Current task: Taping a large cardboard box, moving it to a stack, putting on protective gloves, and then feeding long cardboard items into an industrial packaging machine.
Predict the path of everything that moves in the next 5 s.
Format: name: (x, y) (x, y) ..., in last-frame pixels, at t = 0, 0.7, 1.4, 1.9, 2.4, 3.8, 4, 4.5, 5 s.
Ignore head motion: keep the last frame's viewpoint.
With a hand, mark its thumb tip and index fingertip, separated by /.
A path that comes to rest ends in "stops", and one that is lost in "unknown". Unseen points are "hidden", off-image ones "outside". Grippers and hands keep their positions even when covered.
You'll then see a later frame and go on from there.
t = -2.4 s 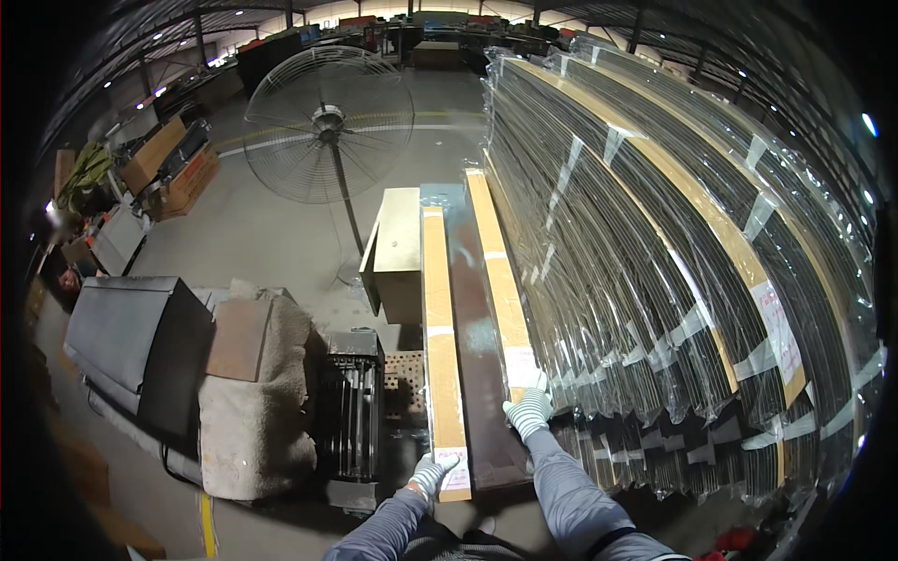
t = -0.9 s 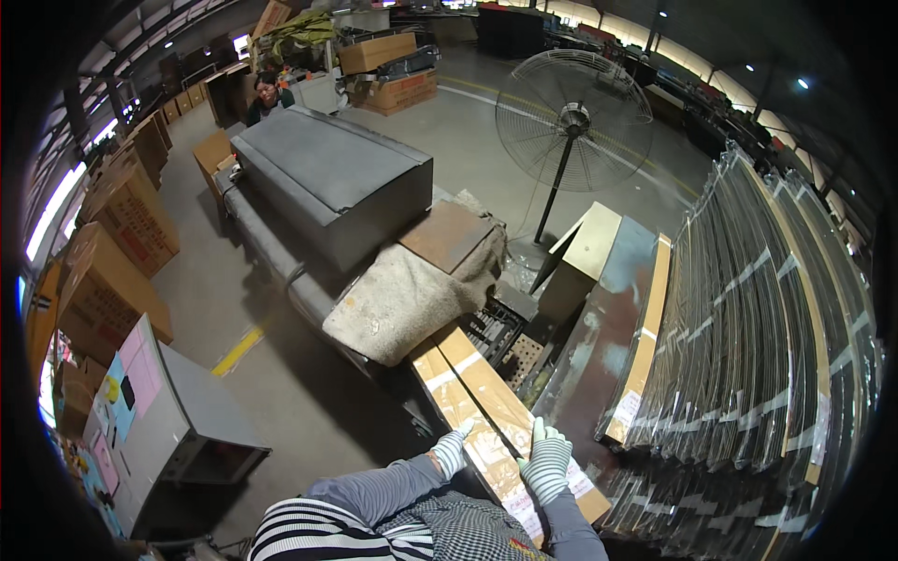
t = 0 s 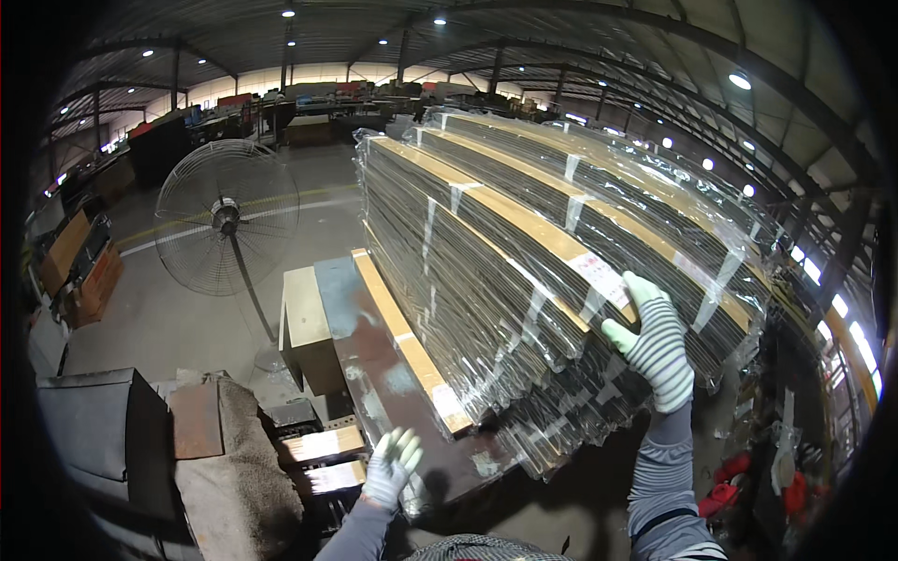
long plastic-wrapped tan pack: (491, 203) (378, 307) (397, 458) (378, 510) (372, 525) hidden hidden hidden hidden
long plastic-wrapped tan pack: hidden (437, 226) (416, 435) (391, 482) (367, 496) hidden hidden hidden hidden
long plastic-wrapped tan pack: hidden hidden (458, 234) (458, 234) (458, 234) (384, 339) (374, 406) (394, 448) (377, 496)
long plastic-wrapped tan pack: hidden hidden hidden hidden hidden (441, 255) (408, 286) (416, 431) (387, 467)
left hand: (386, 439)/(400, 431) (412, 384)/(408, 367) (477, 525)/(477, 524) (453, 528)/(462, 526) (328, 524)/(337, 513) (431, 447)/(429, 432) (428, 480)/(426, 472) (488, 533)/(485, 533) (472, 527)/(476, 526)
right hand: (611, 328)/(632, 276) (509, 359)/(527, 309) (534, 536)/(544, 495) (525, 532)/(512, 494) (411, 511)/(386, 479) (498, 371)/(515, 328) (454, 428)/(478, 380) (525, 529)/(535, 493) (522, 531)/(515, 489)

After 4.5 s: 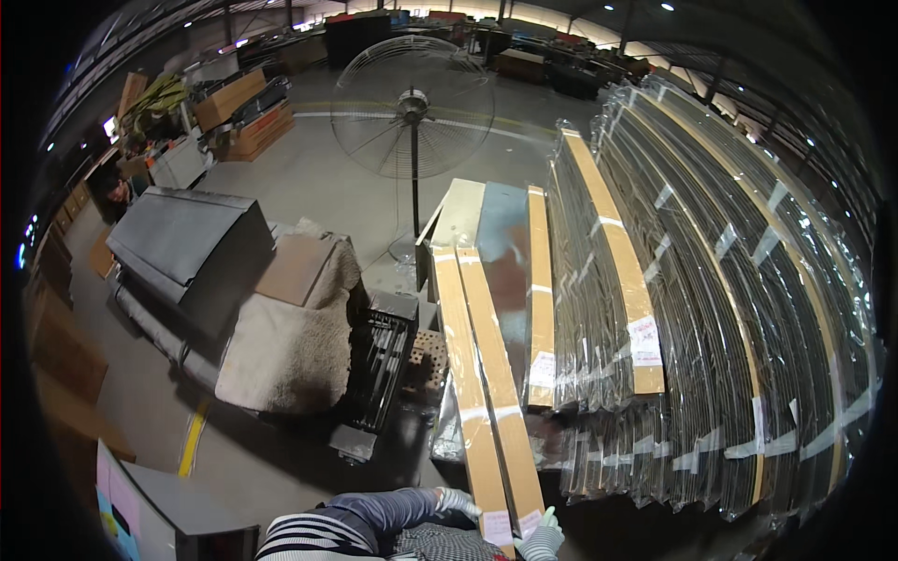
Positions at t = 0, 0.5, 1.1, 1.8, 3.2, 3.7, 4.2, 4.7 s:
long plastic-wrapped tan pack: (467, 386) (420, 418) (388, 425) hidden hidden hidden hidden hidden
long plastic-wrapped tan pack: (498, 381) (449, 398) (393, 402) hidden hidden hidden hidden hidden
long plastic-wrapped tan pack: (619, 243) (619, 243) (619, 243) (619, 243) (466, 380) (426, 423) (398, 457) (401, 393)
long plastic-wrapped tan pack: hidden hidden hidden hidden (497, 376) (455, 406) (418, 428) (410, 352)
left hand: (482, 513)/(481, 510) (475, 499)/(479, 499) (366, 416)/(380, 416) (323, 392)/(336, 396) (475, 509)/(471, 506) (479, 503)/(477, 505) (382, 444)/(398, 445) (346, 395)/(358, 401)
right hand: (514, 531)/(550, 506) (510, 530)/(539, 491) (428, 450)/(432, 399) (420, 352)/(430, 313) (501, 518)/(542, 485) (516, 523)/(539, 483) (458, 467)/(454, 425) (474, 353)/(480, 340)

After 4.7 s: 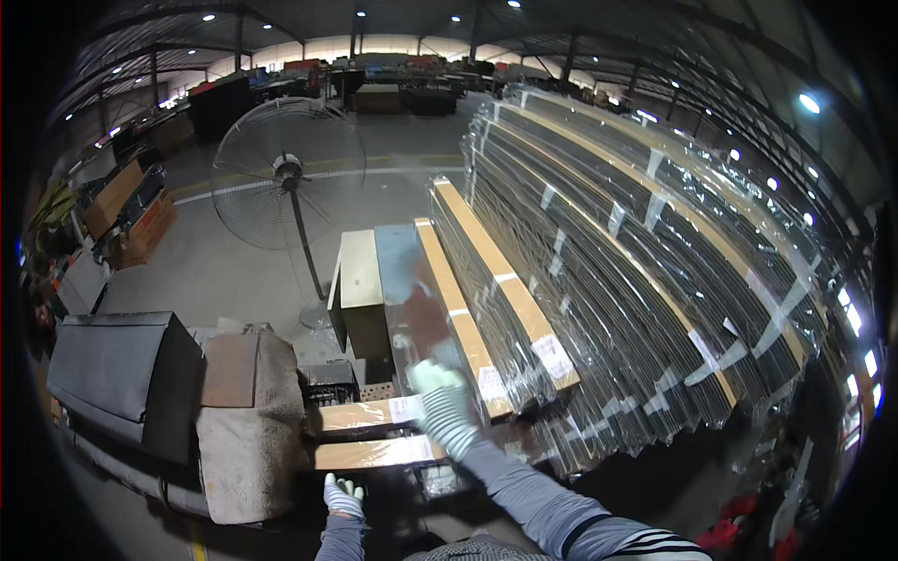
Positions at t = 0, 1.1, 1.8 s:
long plastic-wrapped tan pack: (505, 278) (419, 392) (421, 432)
long plastic-wrapped tan pack: hidden (485, 287) (450, 404)
left hand: (324, 474)/(337, 476) (445, 485)/(449, 481) (466, 480)/(475, 487)
right hand: (424, 392)/(425, 379) (509, 387)/(539, 356) (517, 509)/(541, 467)

